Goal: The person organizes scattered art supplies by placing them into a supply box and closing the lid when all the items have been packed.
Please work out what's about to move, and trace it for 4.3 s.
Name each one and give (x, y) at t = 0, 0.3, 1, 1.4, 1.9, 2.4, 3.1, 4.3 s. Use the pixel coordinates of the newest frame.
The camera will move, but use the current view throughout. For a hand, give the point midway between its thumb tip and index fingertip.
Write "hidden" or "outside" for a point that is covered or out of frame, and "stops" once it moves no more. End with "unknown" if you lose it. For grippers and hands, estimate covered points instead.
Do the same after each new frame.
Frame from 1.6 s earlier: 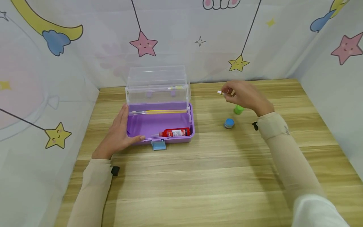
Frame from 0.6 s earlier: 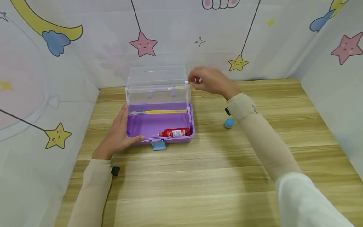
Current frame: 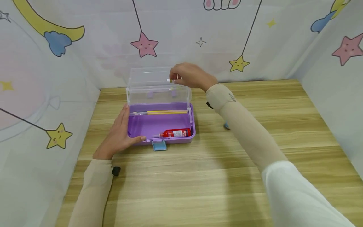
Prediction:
small paint jar with blue lid: (226, 126) (226, 126) (226, 126) (226, 126) (226, 126) (231, 123) (231, 124) (224, 116)
right hand: (170, 83) (168, 85) (170, 87) (181, 84) (208, 98) (223, 123) (225, 125) (218, 115)

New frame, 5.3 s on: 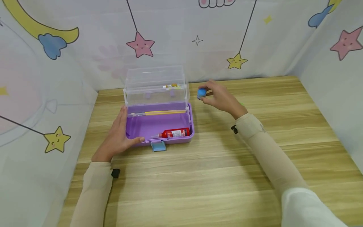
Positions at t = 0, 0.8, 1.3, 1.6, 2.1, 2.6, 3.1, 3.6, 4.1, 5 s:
small paint jar with blue lid: (201, 93) (183, 69) (175, 65) (173, 64) (175, 67) (178, 69) stops
right hand: (196, 95) (178, 70) (170, 67) (169, 66) (170, 69) (178, 69) (211, 89) (230, 107) stops

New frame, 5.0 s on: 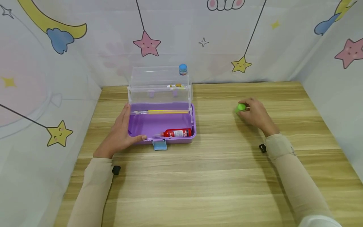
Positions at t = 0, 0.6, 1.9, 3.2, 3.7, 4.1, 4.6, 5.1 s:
small green paint jar: (240, 108) (237, 102) (212, 86) (180, 73) (173, 70) stops
right hand: (235, 108) (231, 101) (208, 88) (176, 74) (169, 71) stops

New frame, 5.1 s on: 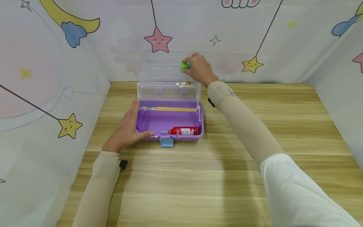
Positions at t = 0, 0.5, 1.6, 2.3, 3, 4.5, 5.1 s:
small green paint jar: (184, 67) (184, 67) (201, 98) stops
purple supply box with clear lid: (169, 110) (169, 110) (169, 110) (167, 108) (168, 108) (171, 103) (171, 105)
right hand: (180, 68) (180, 68) (207, 80) (198, 83) (201, 77) (206, 68) (203, 75)

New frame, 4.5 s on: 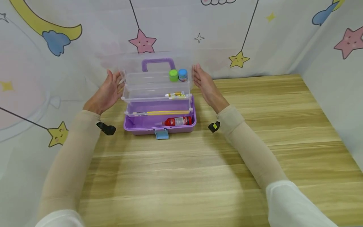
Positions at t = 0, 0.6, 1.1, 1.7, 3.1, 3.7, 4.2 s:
purple supply box with clear lid: (159, 103) (159, 105) (159, 110) stops
left hand: (115, 70) (113, 79) (119, 92) (127, 113) (132, 118) stops
right hand: (192, 66) (189, 73) (186, 87) (184, 104) (180, 116) (166, 113) (158, 116)

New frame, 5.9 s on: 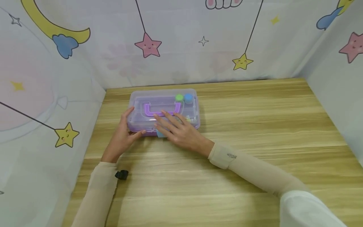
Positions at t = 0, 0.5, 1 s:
left hand: (137, 119) (147, 119) (151, 120)
right hand: (158, 129) (172, 120) (168, 119)

